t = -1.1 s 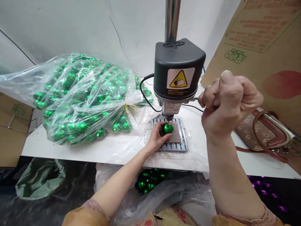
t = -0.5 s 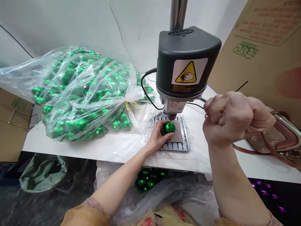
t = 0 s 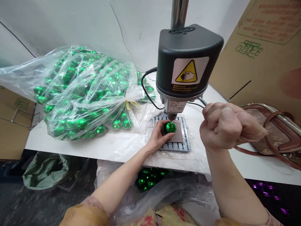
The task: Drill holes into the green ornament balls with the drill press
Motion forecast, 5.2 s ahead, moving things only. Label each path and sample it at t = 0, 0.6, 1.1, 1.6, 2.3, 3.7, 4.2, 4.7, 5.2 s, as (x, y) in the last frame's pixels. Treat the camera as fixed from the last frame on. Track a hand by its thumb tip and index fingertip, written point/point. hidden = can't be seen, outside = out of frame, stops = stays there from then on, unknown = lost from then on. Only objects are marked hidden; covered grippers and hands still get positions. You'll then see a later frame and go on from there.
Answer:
drill press feed lever: (207, 107) (208, 95) (207, 95) (208, 93) (212, 97) (213, 97) (210, 101) (207, 107) (210, 92)
green ornament ball: (170, 127) (165, 145) hidden hidden hidden hidden hidden hidden hidden
green ornament ball: hidden hidden hidden hidden (159, 123) (170, 127) (170, 127) (170, 127) (165, 136)
left hand: (174, 134)/(169, 122) (172, 151)/(167, 140) (143, 120)/(147, 117) (149, 100)/(149, 101) (161, 125)/(158, 118) (174, 134)/(168, 122) (174, 134)/(168, 122) (174, 134)/(168, 123) (170, 141)/(163, 131)
right hand: (221, 113)/(223, 131) (238, 63)/(233, 98) (240, 66)/(234, 103) (234, 70)/(232, 104) (246, 67)/(229, 103) (248, 68)/(229, 107) (231, 95)/(231, 123) (215, 116)/(223, 133) (242, 52)/(233, 91)

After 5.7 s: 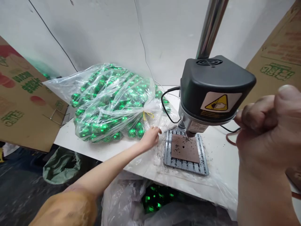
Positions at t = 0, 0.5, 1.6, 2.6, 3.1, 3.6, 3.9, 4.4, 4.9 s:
drill press feed lever: (239, 118) (238, 116) (243, 121) (244, 121) (244, 121) (242, 126) (239, 128) (235, 129) (234, 130)
green ornament ball: hidden hidden (179, 138) (186, 143) stops
left hand: (158, 136)/(163, 136) (173, 111)/(170, 110) (182, 143)/(177, 131) (190, 150)/(184, 137) stops
right hand: (278, 91)/(270, 124) (274, 95)/(271, 128) (293, 93)/(270, 127) (287, 95)/(271, 129) (287, 95)/(271, 128) (277, 112)/(269, 145) (272, 126)/(270, 154) (254, 137)/(258, 159) (240, 145)/(254, 164)

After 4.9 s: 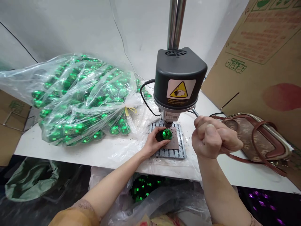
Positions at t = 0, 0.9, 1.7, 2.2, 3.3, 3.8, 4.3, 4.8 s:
drill press feed lever: (198, 117) (198, 115) (200, 104) (200, 105) (203, 105) stops
green ornament ball: hidden hidden hidden hidden (140, 123) (146, 123) (157, 130) (164, 130)
left hand: (170, 141)/(165, 129) (170, 141)/(165, 129) (168, 138)/(162, 129) (146, 204)/(153, 192) (135, 128)/(137, 126) (143, 119)/(144, 116) (156, 128)/(155, 123) (165, 135)/(163, 124)
right hand: (202, 129)/(212, 143) (209, 120)/(216, 139) (220, 77)/(220, 106) (221, 74)/(219, 101) (220, 77)/(218, 103) (224, 73)/(219, 102) (225, 70)/(217, 101) (227, 68)/(219, 102)

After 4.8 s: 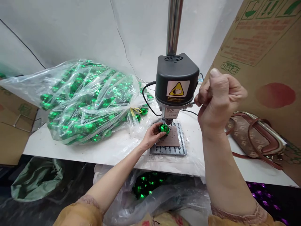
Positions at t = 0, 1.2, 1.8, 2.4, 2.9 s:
drill press feed lever: (198, 101) (194, 109) (194, 112) (194, 114) (197, 101)
left hand: (166, 132)/(164, 123) (171, 139)/(167, 127) (171, 139)/(167, 127) (171, 139)/(167, 127) (159, 138)/(158, 132)
right hand: (214, 71)/(210, 98) (211, 101)/(213, 122) (204, 111)/(208, 130) (198, 124)/(207, 136) (211, 74)/(211, 101)

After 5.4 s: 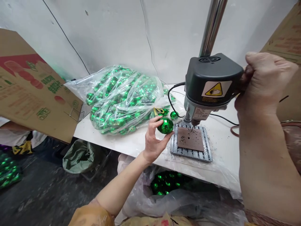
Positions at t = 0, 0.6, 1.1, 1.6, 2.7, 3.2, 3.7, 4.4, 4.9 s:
drill press feed lever: hidden hidden (241, 80) (241, 82) (241, 82) (235, 107) (232, 110) (235, 101) (234, 103)
green ornament ball: (174, 116) (174, 116) (176, 111) (178, 124) (193, 132) (192, 132) (192, 132) (186, 134) hidden
left hand: (174, 133)/(165, 123) (166, 166)/(171, 164) (181, 112)/(178, 110) (174, 121)/(173, 119) (195, 140)/(190, 128) (195, 140)/(190, 128) (195, 140)/(190, 129) (192, 143)/(184, 133) (171, 135)/(174, 133)

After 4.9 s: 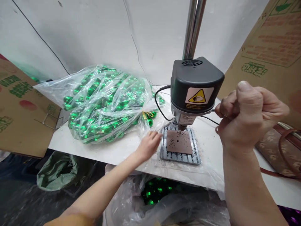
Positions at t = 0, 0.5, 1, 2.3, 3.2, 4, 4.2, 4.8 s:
drill press feed lever: (218, 110) (219, 110) (221, 110) (217, 117) (220, 109) stops
green ornament ball: (150, 123) (166, 128) (175, 134) (180, 137) (172, 145) hidden hidden hidden
green ornament ball: (153, 115) (153, 115) (153, 115) (153, 115) (153, 115) (160, 119) (161, 121) (177, 136)
left hand: (160, 141)/(163, 139) (166, 128)/(164, 122) (176, 134)/(172, 127) (183, 145)/(178, 132) (178, 152)/(170, 142) unknown
right hand: (241, 85)/(236, 113) (243, 84)/(233, 112) (245, 84)/(238, 112) (232, 117)/(239, 138) (238, 83)/(235, 110) (242, 84)/(236, 112) (242, 84)/(234, 112) (245, 83)/(236, 111)

